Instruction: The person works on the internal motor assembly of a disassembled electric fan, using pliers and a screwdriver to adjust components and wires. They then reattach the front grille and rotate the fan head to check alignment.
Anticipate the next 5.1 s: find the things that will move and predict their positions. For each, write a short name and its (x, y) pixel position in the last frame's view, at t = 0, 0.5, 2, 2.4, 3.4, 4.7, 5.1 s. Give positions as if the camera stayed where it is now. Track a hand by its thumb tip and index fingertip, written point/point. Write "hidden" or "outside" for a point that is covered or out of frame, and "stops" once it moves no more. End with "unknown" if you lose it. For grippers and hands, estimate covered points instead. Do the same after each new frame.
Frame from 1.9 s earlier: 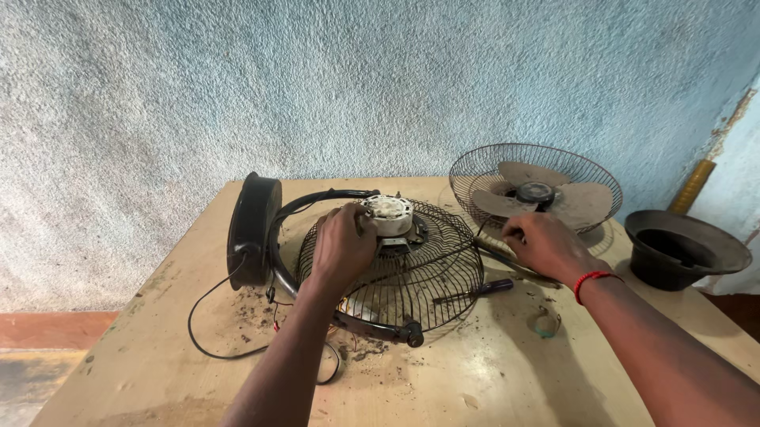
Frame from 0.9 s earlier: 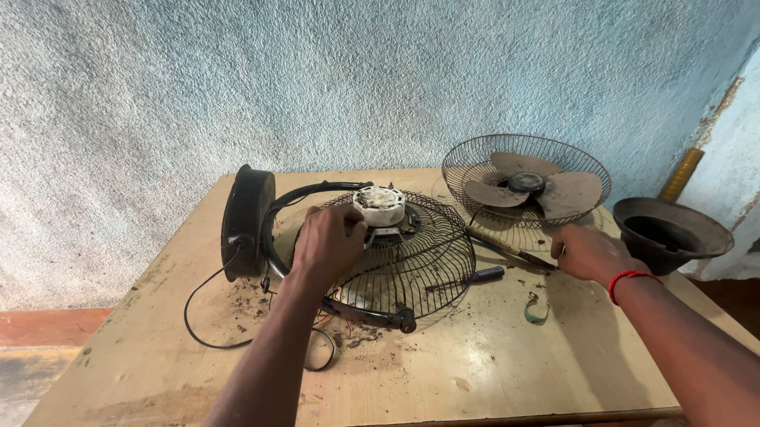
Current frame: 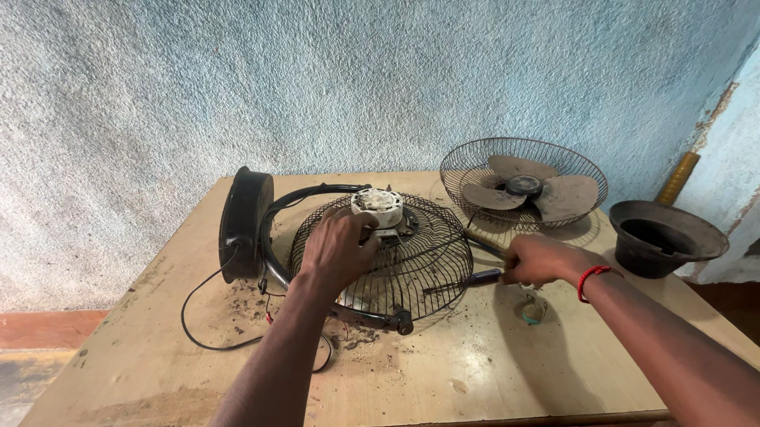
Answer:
flat metal link strip: (385, 234) (384, 232) (395, 204) (396, 200) (391, 201) (406, 203) (413, 198)
small curled green band: (532, 312) (532, 312) (532, 312) (532, 312) (562, 308) (437, 231) (433, 227)
left hand: (375, 238)/(371, 227) (369, 229)/(366, 223) (409, 221)/(404, 218) (407, 216)/(407, 212) (403, 220)/(407, 217) (425, 219)/(426, 222) (423, 217)/(424, 213)
right hand: (503, 280)/(511, 278) (473, 266)/(477, 262) (413, 218)/(412, 213) (508, 275)/(528, 279) (548, 294)/(541, 278) (440, 219)/(440, 212) (442, 219)/(436, 211)

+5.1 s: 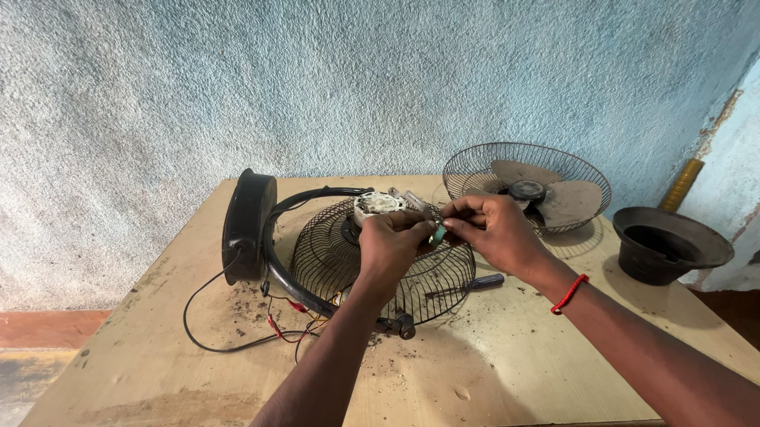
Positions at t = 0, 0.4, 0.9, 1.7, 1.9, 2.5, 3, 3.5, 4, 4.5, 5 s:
flat metal link strip: (418, 204) (413, 193) (420, 189) (450, 189) (449, 186) (440, 194) (433, 200) (443, 196) stops
small curled green band: (438, 234) (430, 232) (442, 234) (447, 217) (442, 216) (441, 220) (435, 218) (432, 214) (425, 212) (429, 213) (432, 213)
left hand: (428, 223)/(429, 219) (429, 220)/(429, 213) (428, 223)/(433, 217) (436, 222)/(432, 212) (433, 220)/(427, 210) (433, 228)/(429, 219) (429, 222)/(426, 218) (434, 217)/(433, 213) (433, 221)/(421, 200) (435, 225)/(424, 200) (436, 226)/(429, 199)
right hand: (448, 226)/(441, 217) (445, 227)/(436, 219) (447, 226)/(441, 216) (461, 215)/(458, 216) (457, 212)/(453, 218) (458, 209)/(454, 221) (453, 220)/(438, 221) (457, 219)/(444, 220) (451, 224)/(442, 219) stops

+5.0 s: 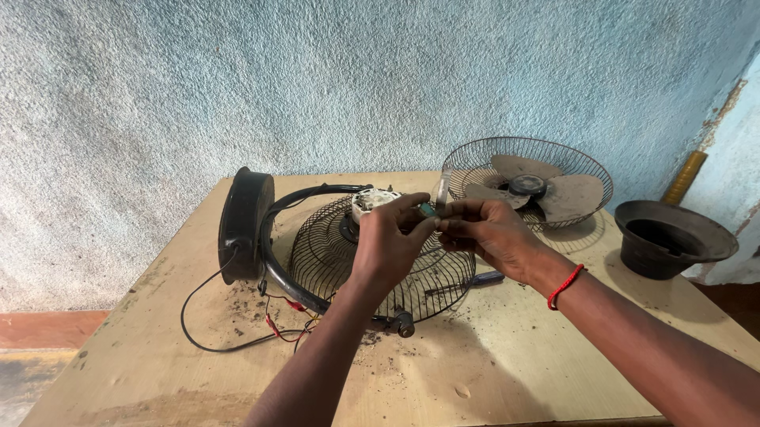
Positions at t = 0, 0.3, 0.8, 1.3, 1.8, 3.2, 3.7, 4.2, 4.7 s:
flat metal link strip: (443, 190) (442, 187) (446, 185) (425, 189) (424, 188) (422, 189) (397, 185) (379, 191) (372, 190)
small curled green band: (427, 210) (429, 212) (436, 219) (426, 225) hidden hidden hidden hidden hidden
left hand: (432, 222)/(425, 196) (433, 223)/(425, 201) (422, 209)/(432, 211) (411, 226)/(420, 223) (418, 226)/(421, 220) (416, 228)/(412, 226) (398, 224)/(394, 230) (382, 222)/(374, 226) (378, 223)/(370, 230)
right hand: (445, 224)/(438, 220) (444, 224)/(432, 221) (448, 220)/(435, 217) (438, 225)/(430, 221) (439, 224)/(427, 220) (427, 228)/(421, 225) (428, 226)/(423, 224) (483, 254)/(476, 265) (476, 293)/(464, 305)

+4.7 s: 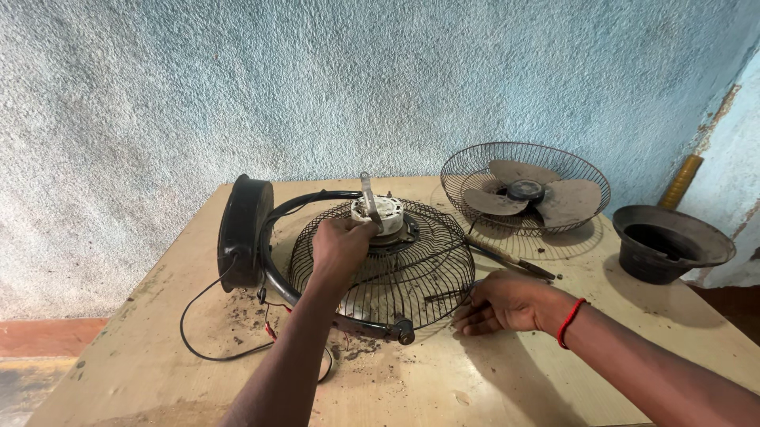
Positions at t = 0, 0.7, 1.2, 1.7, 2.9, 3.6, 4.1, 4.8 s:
flat metal link strip: (369, 196) (372, 186) (380, 199) (391, 208) (367, 203) (377, 241) (369, 228) (356, 220)
screwdriver with dark blue handle: (454, 294) (454, 294) (454, 294) (454, 294) (454, 294) (454, 294) (454, 294) (478, 292)
left hand: (375, 228)/(367, 235) (374, 218)/(368, 219) (384, 232)/(380, 236) (385, 241)/(381, 252) (366, 232)/(360, 238) (361, 274)/(348, 280) (361, 259)/(351, 266) (356, 256)/(345, 257)
right hand: (474, 297)/(462, 309) (469, 307)/(471, 324) (466, 303)/(451, 306) (465, 300)/(457, 297) (449, 300)/(447, 308) (453, 301)/(449, 301) (451, 292)/(444, 299) (417, 327)/(433, 288)

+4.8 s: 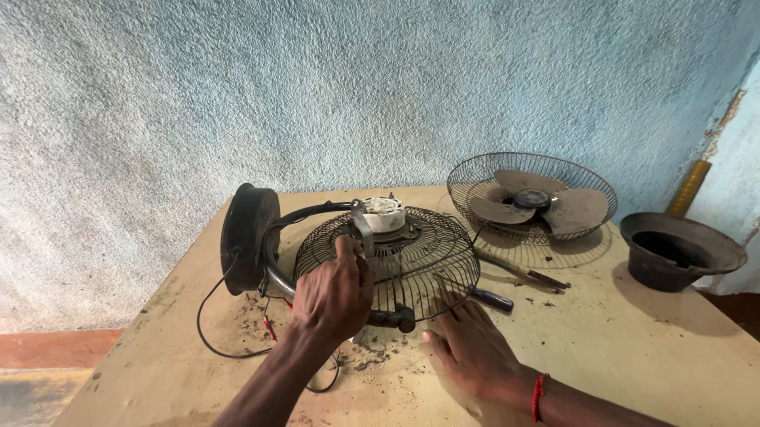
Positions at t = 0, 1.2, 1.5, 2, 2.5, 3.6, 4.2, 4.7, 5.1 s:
flat metal link strip: (363, 228) (362, 228) (359, 225) (358, 225) (354, 220) (367, 222) (381, 171) (389, 183) (389, 175)
left hand: (364, 262)/(353, 263) (364, 261)/(353, 263) (362, 257)/(356, 263) (362, 256)/(356, 262) (364, 251)/(356, 256) (368, 259)/(364, 264) (381, 206)/(381, 211) (382, 220)/(378, 225) (385, 211)/(380, 212)
right hand: (423, 332)/(439, 294) (403, 272)/(416, 255) (403, 270)/(415, 255) (404, 268)/(414, 254) (406, 262)/(401, 259) stops

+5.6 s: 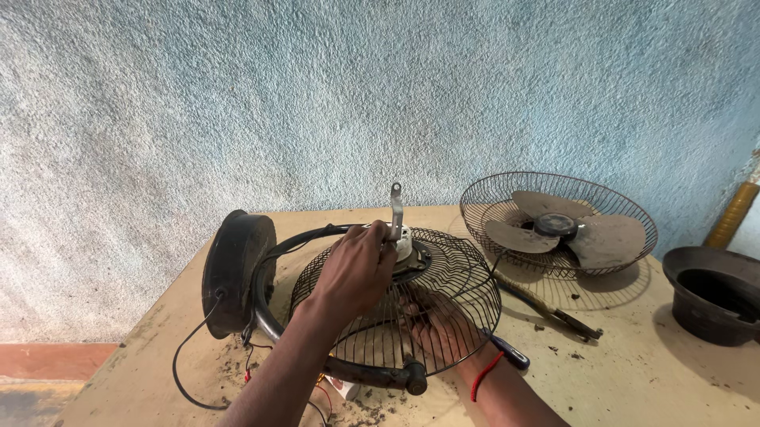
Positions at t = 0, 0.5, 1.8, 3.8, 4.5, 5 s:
flat metal link strip: (397, 210) (396, 210) (386, 203) (406, 210) (417, 218) (417, 228)
left hand: (391, 249)/(384, 253) (391, 251)/(383, 250) (383, 242)/(378, 242) (404, 236)/(385, 232) stops

